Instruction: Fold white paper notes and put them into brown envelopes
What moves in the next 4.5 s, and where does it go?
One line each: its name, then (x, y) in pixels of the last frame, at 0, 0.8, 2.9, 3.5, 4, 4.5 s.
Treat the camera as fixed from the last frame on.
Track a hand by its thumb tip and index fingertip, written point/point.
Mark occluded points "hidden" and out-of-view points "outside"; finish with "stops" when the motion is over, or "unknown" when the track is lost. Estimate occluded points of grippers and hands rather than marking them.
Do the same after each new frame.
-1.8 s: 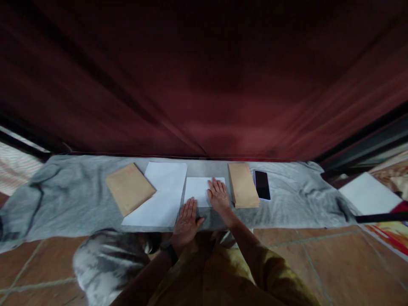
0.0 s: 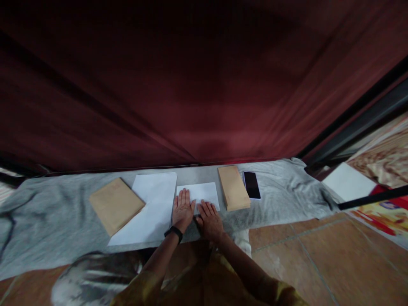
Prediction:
folded white paper note: (198, 199) (197, 199) (198, 211) stops
left hand: (193, 202)/(188, 191) (198, 223)/(195, 209) unknown
right hand: (198, 218)/(198, 206) (209, 220)/(213, 205) (203, 219)/(197, 214) (198, 198)/(195, 190) (208, 238)/(202, 223) (206, 233)/(198, 223)

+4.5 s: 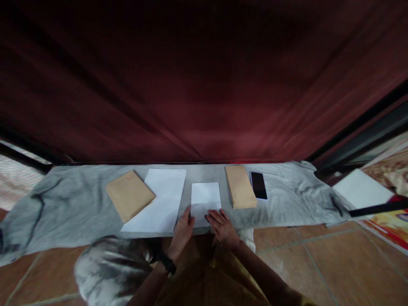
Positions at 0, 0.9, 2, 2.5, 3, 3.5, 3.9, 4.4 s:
folded white paper note: (206, 204) (206, 204) (205, 197) (205, 196) stops
left hand: (193, 217)/(191, 209) (198, 206)/(196, 195) (193, 205)/(193, 210) (196, 203)/(195, 196) (205, 211)/(205, 198) (206, 205)/(203, 193) (206, 203)/(202, 191) (205, 201)/(202, 190)
right hand: (212, 227)/(205, 217) (213, 227)/(206, 218) (221, 205)/(220, 206) (221, 201)/(222, 202) (220, 197)/(221, 198) (219, 192)/(221, 192) (218, 189)/(220, 190) (218, 188)/(220, 189)

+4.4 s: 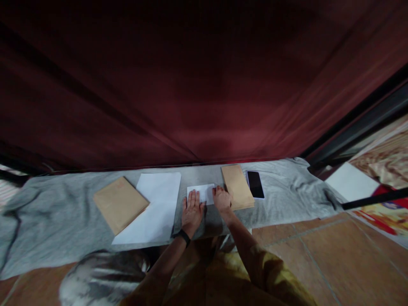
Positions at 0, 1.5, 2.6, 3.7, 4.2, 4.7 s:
left hand: (202, 204)/(198, 193) (208, 198)/(203, 188) (193, 206)/(194, 192) (198, 203)/(194, 192) (205, 218)/(201, 204) (201, 222)/(193, 208)
right hand: (215, 189)/(217, 190) (211, 201)/(208, 190) (194, 200)/(194, 191) (208, 200)/(211, 189) stops

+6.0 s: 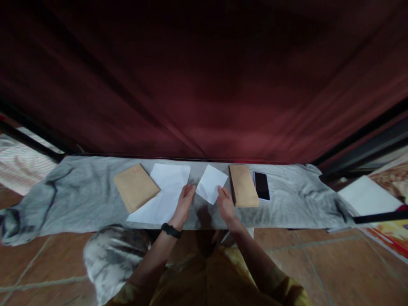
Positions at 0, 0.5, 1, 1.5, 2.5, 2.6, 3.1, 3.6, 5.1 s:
left hand: (195, 187)/(195, 188) (194, 198)/(195, 193) (203, 205)/(205, 193) (209, 228)/(205, 208) (204, 232)/(201, 209) (204, 232)/(201, 209) (205, 230)/(201, 209) (215, 205)/(211, 192) (204, 206)/(197, 192)

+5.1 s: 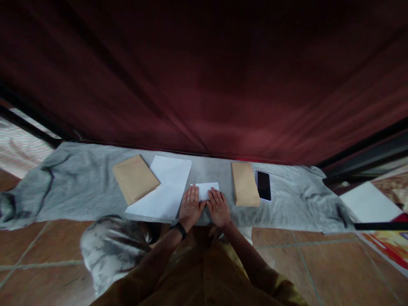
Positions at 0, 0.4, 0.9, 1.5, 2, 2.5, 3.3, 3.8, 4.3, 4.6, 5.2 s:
folded white paper note: (205, 193) (205, 193) (205, 193) (205, 194) (205, 194) (205, 193) (205, 193) (206, 189) (208, 199) (207, 202) (210, 197)
left hand: (203, 202)/(197, 188) (204, 201)/(197, 188) (204, 201)/(199, 188) (210, 216)/(211, 202) (208, 218)/(207, 201) (204, 219)/(203, 202) (204, 219)/(203, 201) (202, 195)/(208, 189) unknown
right hand: (209, 202)/(208, 192) (215, 203)/(217, 192) (216, 205)/(219, 194) (216, 205)/(217, 194) (212, 210)/(213, 197) (215, 207)/(215, 197) (219, 188)/(217, 190) (214, 198)/(211, 197) (216, 203)/(215, 194) (222, 197)/(222, 190) (226, 197)/(224, 196)

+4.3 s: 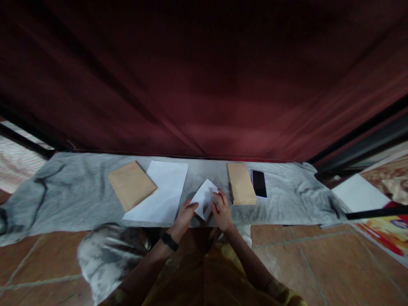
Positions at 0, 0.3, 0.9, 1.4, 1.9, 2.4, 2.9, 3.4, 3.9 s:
right hand: (213, 203)/(212, 194) (220, 197)/(219, 191) (223, 198)/(221, 197) (212, 202)/(210, 193) (209, 204)/(208, 194) (210, 205)/(211, 193) (212, 207)/(213, 195) (210, 220)/(210, 205) (214, 219)/(215, 205)

